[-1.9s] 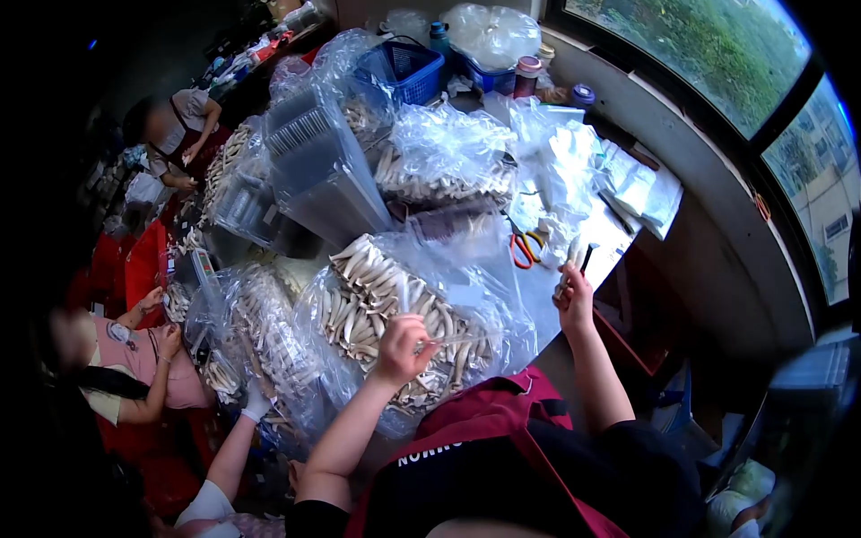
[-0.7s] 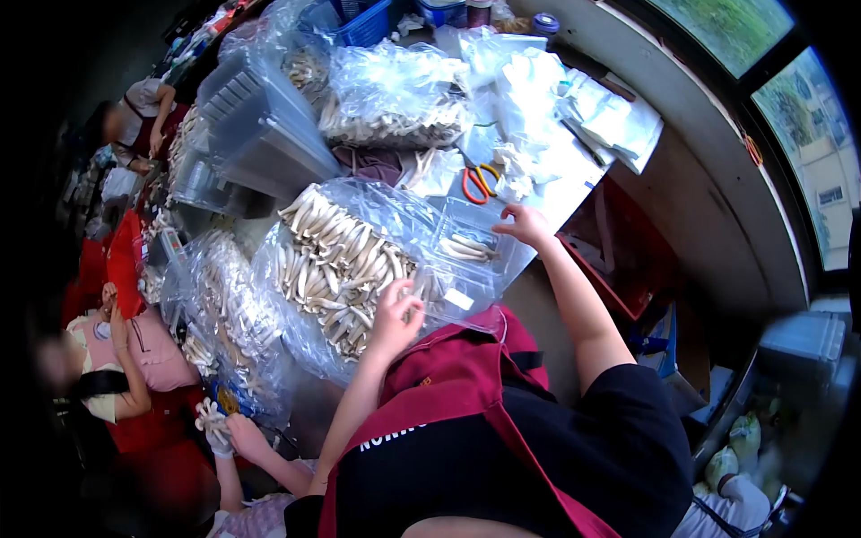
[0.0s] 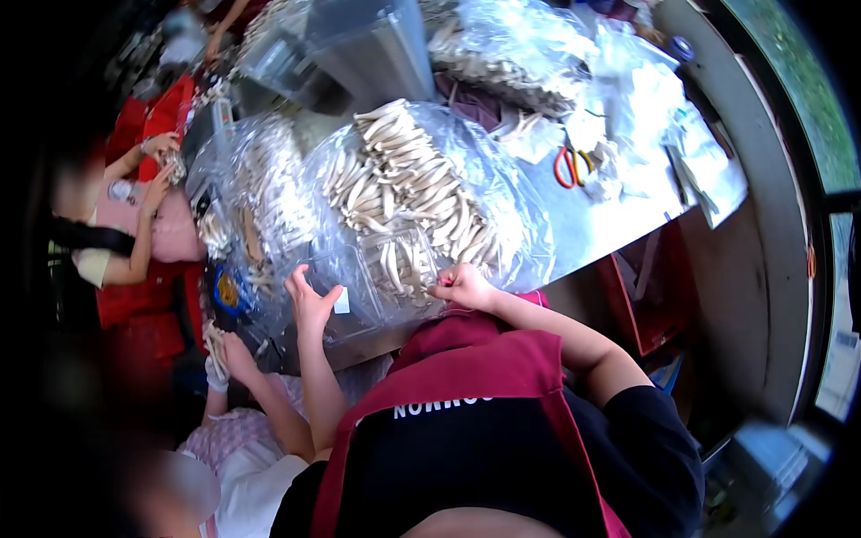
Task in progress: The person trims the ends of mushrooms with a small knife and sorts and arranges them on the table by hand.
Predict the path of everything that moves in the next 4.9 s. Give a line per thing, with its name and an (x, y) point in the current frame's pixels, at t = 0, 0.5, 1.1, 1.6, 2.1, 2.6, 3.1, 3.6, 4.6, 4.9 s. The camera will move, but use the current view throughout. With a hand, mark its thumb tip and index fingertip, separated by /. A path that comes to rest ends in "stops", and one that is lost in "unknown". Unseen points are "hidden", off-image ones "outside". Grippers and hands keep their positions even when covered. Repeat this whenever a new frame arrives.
clear plastic clamshell box: (370, 280) (343, 300) (344, 292) stops
small knife with a red handle: (437, 282) (427, 290) (453, 209) (482, 215) (454, 225) (421, 248) (419, 258) (414, 254) (416, 239) (395, 263)
long white mushroom: hidden hidden hidden (446, 216) (413, 230) (401, 264) (410, 276) (386, 273) (334, 288) (334, 301)
small bunch of white mushrooms: (400, 264) (366, 294) stops
left hand: (336, 285)/(305, 266) (286, 297)/(287, 273) (397, 238)/(388, 225) (449, 228)/(443, 212) (402, 222)/(421, 222) (406, 259)/(414, 247) (408, 262)/(423, 258) (391, 282)/(383, 241) (339, 313)/(329, 274) (339, 313)/(324, 272)
right hand: (433, 291)/(450, 294) (423, 299)/(435, 295) (458, 219)/(465, 207) (484, 222)/(489, 215) (456, 223)/(461, 227) (428, 252)/(439, 252) (425, 262)/(441, 258) (396, 273)/(394, 253) (408, 253)/(407, 251) (389, 272)/(389, 272)

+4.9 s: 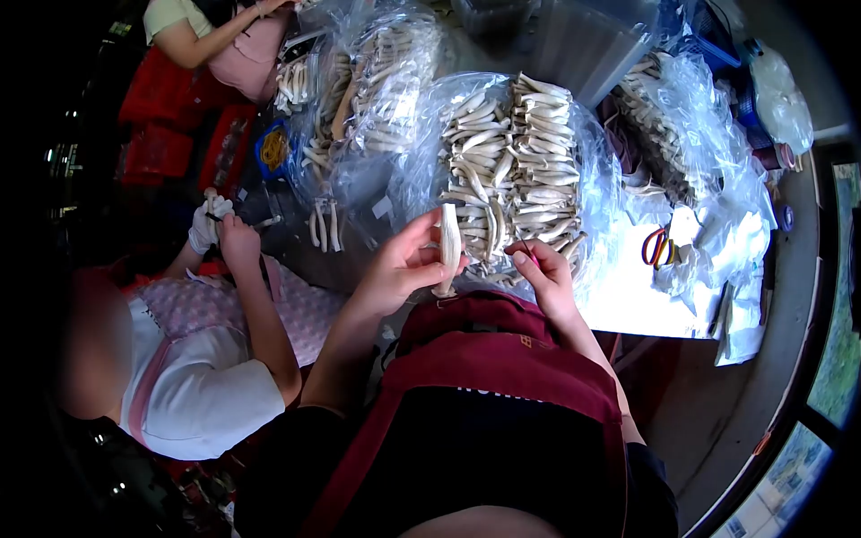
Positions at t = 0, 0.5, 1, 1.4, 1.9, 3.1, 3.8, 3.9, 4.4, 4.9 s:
small knife with a red handle: (525, 250) (550, 237) (518, 259) (457, 292) (463, 296) (495, 270) (494, 259) (512, 233) (493, 258) (472, 284)
long white mushroom: (448, 250) (376, 228) (416, 257) (438, 290) (445, 298) (446, 305) (449, 302) (444, 304) (447, 299) (448, 297)
left hand: (451, 269)/(450, 213) (385, 234)/(384, 210) (430, 258)/(425, 227) (432, 250)/(478, 251) (440, 258)/(483, 254) (451, 265)/(491, 246) (452, 265)/(487, 241) (449, 266)/(488, 242) (451, 256)/(485, 238) (450, 253)/(484, 238)
right hand: (516, 255)/(509, 253) (540, 252)/(532, 252) (523, 263)/(511, 268) (468, 307)/(478, 290) (475, 310)/(487, 292) (500, 284)/(507, 272) (500, 274)/(509, 267) (517, 252)/(525, 250) unknown

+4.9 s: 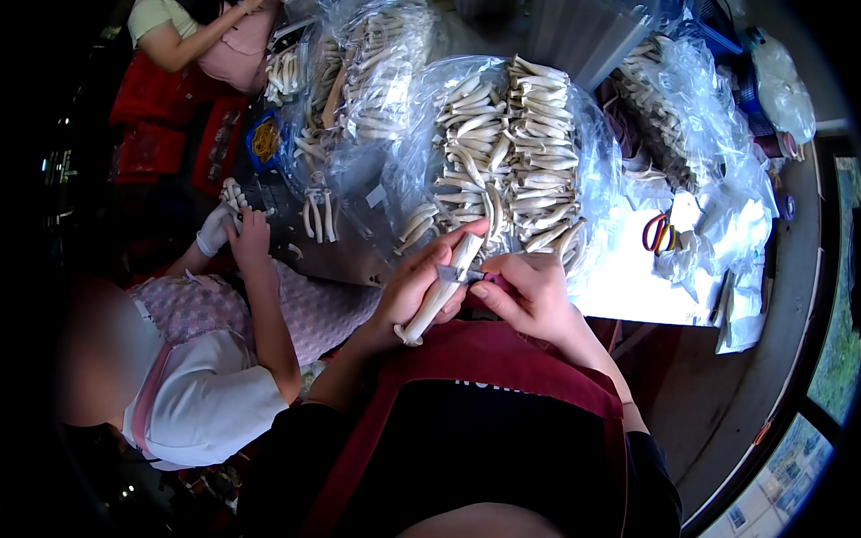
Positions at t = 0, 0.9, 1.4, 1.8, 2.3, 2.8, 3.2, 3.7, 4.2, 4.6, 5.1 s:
small knife with a red handle: (467, 276) (478, 276) (477, 274) (534, 221) (567, 227) (557, 233) hidden hidden hidden hidden hidden
long white mushroom: (443, 289) (448, 284) (456, 287) (451, 280) (398, 209) (420, 221) hidden hidden hidden hidden hidden
left hand: (444, 244)/(479, 227) (453, 241)/(496, 224) (451, 235)/(496, 225) (455, 241)/(490, 224) (408, 209)/(407, 213) (422, 241)/(421, 221) (442, 242)/(415, 204) (444, 262)/(456, 238) (461, 263)/(458, 231) (528, 237)/(554, 210) (545, 213)/(553, 176)
right hand: (478, 291)/(486, 277) (486, 291)/(494, 276) (489, 286)/(499, 271) (541, 227)/(540, 234) (572, 224)/(562, 243) (554, 235)/(551, 255) (533, 238)/(530, 248) (530, 260)/(530, 264) (535, 266)/(535, 270) (544, 263)/(543, 267) (558, 259)/(556, 270)

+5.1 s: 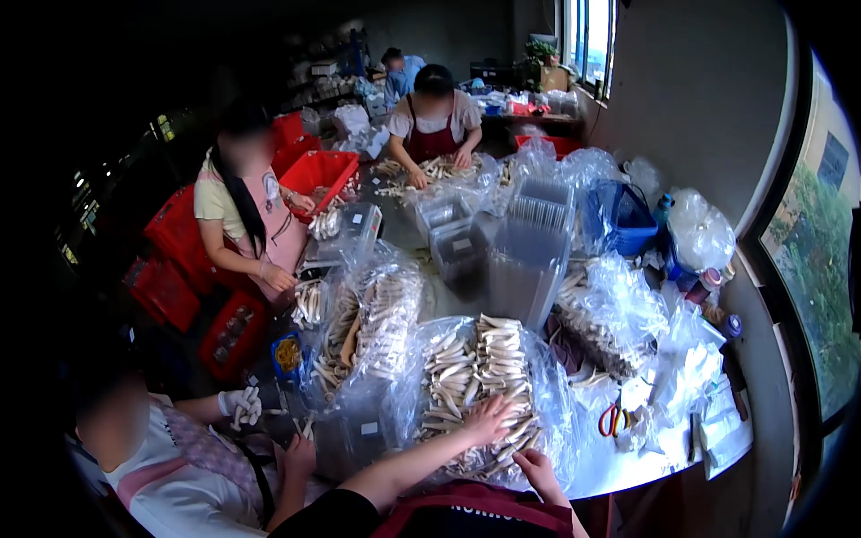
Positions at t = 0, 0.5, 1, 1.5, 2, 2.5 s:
right hand: (516, 454)/(517, 463) (518, 451)/(519, 458) (535, 451)/(535, 460) (535, 448)/(534, 456) stops

